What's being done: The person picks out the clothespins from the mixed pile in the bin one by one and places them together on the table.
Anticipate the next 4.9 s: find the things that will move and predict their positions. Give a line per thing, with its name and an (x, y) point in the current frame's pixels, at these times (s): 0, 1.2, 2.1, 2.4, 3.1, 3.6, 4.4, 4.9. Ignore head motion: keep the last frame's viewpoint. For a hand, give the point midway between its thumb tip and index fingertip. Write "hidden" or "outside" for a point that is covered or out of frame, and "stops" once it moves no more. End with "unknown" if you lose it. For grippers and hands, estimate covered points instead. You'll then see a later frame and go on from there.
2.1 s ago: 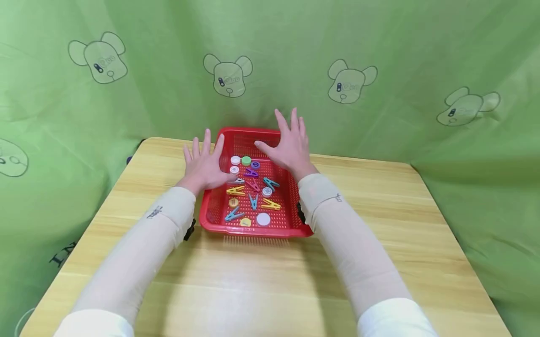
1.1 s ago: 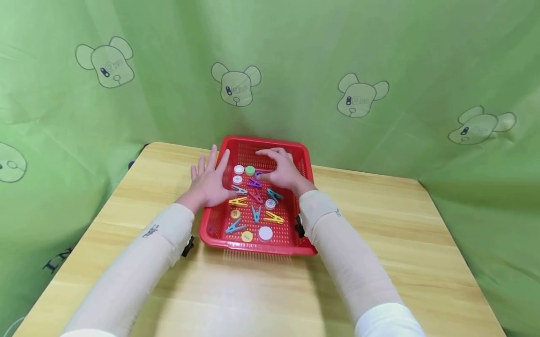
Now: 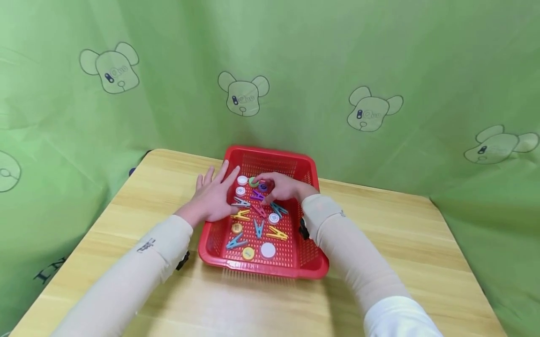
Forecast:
purple clothespin: (258, 196) (258, 196) (258, 196) (258, 195) (257, 193) (261, 189) (269, 171) (285, 173)
right hand: (271, 191) (270, 195) (269, 196) (269, 195) (270, 192) (275, 189) (284, 173) (299, 175)

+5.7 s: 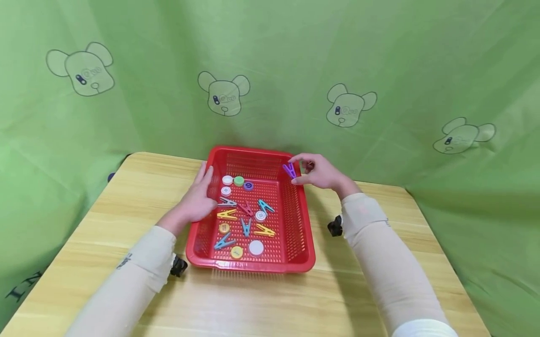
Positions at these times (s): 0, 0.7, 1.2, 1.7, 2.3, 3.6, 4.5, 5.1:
purple clothespin: (289, 170) (303, 172) (310, 177) (317, 185) (324, 194) (322, 199) (323, 202) (326, 203)
right hand: (304, 172) (317, 174) (324, 180) (330, 188) (336, 195) (333, 201) (337, 202) (343, 207)

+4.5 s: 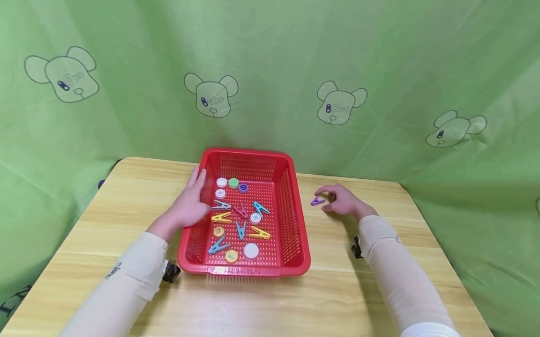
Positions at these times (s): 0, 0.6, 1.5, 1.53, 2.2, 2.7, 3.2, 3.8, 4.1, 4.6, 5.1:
right hand: (332, 201) (338, 205) (337, 202) (337, 202) (337, 200) (338, 199) (339, 186) (327, 171) (319, 167) (299, 168) (282, 176)

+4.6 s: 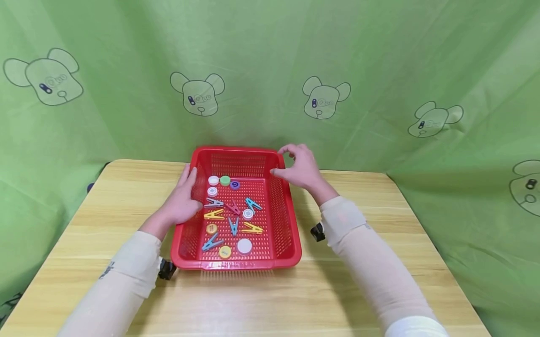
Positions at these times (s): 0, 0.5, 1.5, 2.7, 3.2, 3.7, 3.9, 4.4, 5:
right hand: (288, 163) (272, 172) (263, 191) (263, 202) stops

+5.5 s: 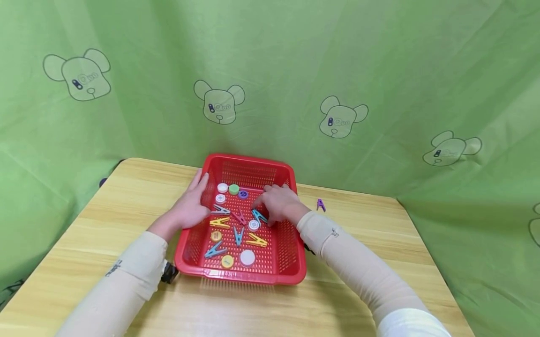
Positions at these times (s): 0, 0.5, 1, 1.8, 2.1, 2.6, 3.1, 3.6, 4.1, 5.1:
turquoise clothespin: (259, 216) (259, 216) (257, 212) (256, 208) (255, 206) (254, 201) (260, 193) (271, 189) (283, 185) (309, 188)
right hand: (272, 215) (272, 215) (271, 213) (270, 209) (269, 207) (270, 202) (276, 196) (286, 192) (299, 188) (323, 190)

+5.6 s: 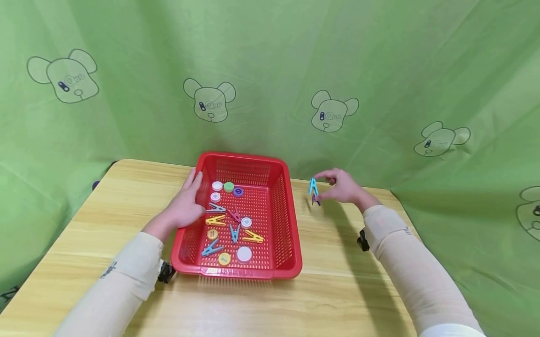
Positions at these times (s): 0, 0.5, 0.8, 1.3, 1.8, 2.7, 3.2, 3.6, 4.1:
turquoise clothespin: (313, 186) (320, 191) (324, 192) (327, 195) stops
right hand: (328, 189) (335, 194) (338, 195) (340, 197) (343, 200) (341, 201) (341, 200) (341, 200) (341, 193)

